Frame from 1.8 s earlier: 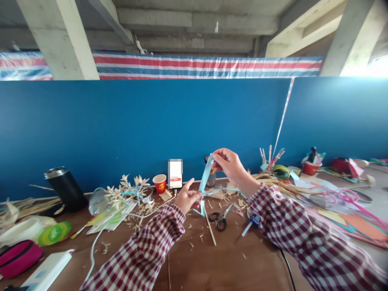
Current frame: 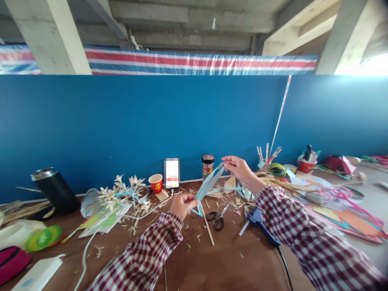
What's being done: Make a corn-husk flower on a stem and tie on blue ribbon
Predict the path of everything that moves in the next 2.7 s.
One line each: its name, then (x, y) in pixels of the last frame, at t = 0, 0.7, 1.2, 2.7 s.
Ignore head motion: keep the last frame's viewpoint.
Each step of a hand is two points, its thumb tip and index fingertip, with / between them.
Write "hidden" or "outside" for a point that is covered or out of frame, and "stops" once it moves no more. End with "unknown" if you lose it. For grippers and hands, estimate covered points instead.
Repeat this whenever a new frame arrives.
long light blue ribbon: (208, 184) (212, 191) (192, 205) (172, 199)
left hand: (199, 200)/(198, 201) (198, 193)/(197, 187) (193, 189)/(193, 188) (159, 176)/(162, 176)
right hand: (224, 164)/(222, 160) (218, 174)/(217, 170) (195, 181)/(189, 178) (180, 221)/(183, 214)

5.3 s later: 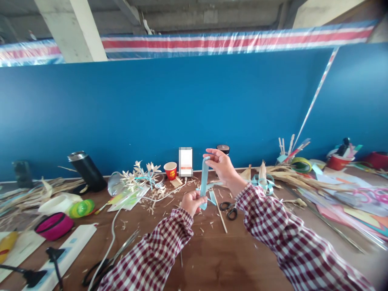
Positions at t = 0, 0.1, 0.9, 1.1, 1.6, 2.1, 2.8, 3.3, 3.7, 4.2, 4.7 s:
long light blue ribbon: (204, 181) (204, 181) (202, 194) (203, 194) (206, 191) (208, 184) (211, 185) (204, 206) (204, 206) (202, 210) (201, 215)
right hand: (206, 161)/(207, 151) (206, 162)/(206, 151) (202, 171)/(201, 161) (203, 170)/(201, 168) (205, 165)/(203, 167) (209, 158)/(208, 159) (214, 158)/(214, 155) (207, 180)/(204, 168) (212, 185)/(209, 172) (228, 197)/(226, 192) (228, 209)/(222, 205)

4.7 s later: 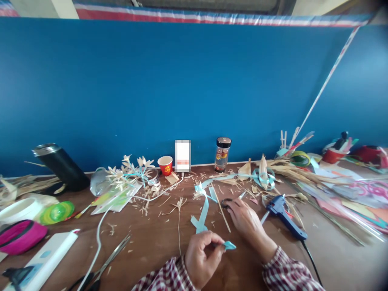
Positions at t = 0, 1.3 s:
right hand: (232, 208)/(224, 203) (235, 209)/(234, 208)

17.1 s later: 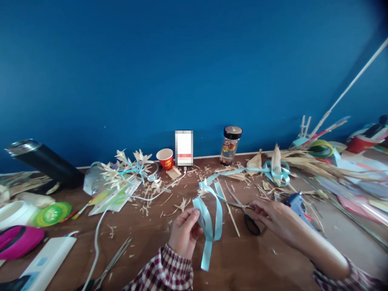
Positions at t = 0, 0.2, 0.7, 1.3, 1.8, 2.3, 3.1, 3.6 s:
long light blue ribbon: (218, 208) (216, 205) (219, 211) (232, 170) stops
short light blue ribbon piece: (207, 242) (210, 249) (256, 248) (281, 217) (228, 254) (216, 252) (212, 216) (209, 215)
corn-husk flower on a thin stem: (182, 207) (182, 207) (182, 207) (182, 207) (182, 207) (183, 208) (201, 205) (200, 209)
left hand: (200, 211)/(199, 210) (208, 217)/(208, 219) (218, 219)/(215, 218) (214, 242)/(214, 242) (182, 228)/(183, 225) (185, 211)/(184, 218) (203, 210)/(202, 214) (203, 215)/(200, 219)
right hand: (254, 211)/(253, 213) (228, 227)/(222, 215) (249, 222)/(246, 222) (270, 149)/(276, 151) (217, 238)/(211, 226) (211, 236)/(210, 238) (215, 217)/(217, 228) (216, 223)/(210, 220)

